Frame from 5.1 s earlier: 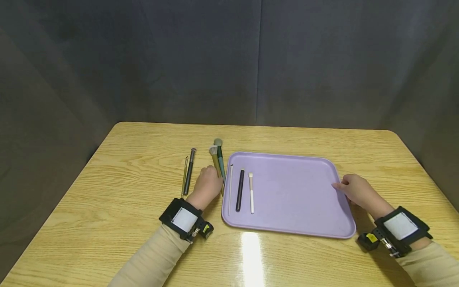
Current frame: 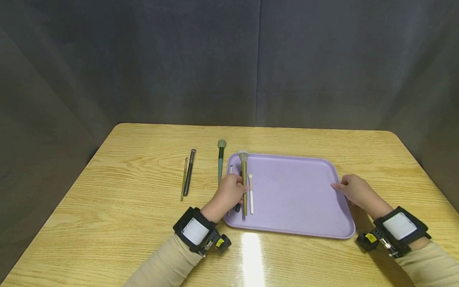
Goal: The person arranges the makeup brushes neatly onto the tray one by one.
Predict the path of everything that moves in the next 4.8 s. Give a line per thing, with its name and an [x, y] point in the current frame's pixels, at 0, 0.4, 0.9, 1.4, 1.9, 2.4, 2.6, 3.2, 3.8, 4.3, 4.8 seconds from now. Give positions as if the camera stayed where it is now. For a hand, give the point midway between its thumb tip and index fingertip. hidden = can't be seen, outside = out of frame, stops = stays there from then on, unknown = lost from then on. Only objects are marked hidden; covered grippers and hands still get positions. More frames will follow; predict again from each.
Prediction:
large makeup brush with olive-gold handle: [245, 183] [247, 184] [253, 186] [257, 188] [261, 190] [263, 192] stops
left hand: [247, 183] [250, 184] [255, 186] [259, 189] [262, 191] [265, 192] [265, 194] [264, 195] [261, 189] [246, 177] [231, 172]

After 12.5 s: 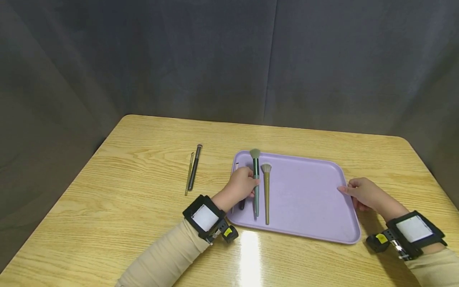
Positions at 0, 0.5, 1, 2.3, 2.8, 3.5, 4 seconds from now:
large makeup brush with green handle: [256, 182] [263, 184] [269, 187] [282, 190] [285, 193] stops
left hand: [257, 178] [263, 180] [268, 182] [282, 186] [284, 189] [288, 191] [284, 188]

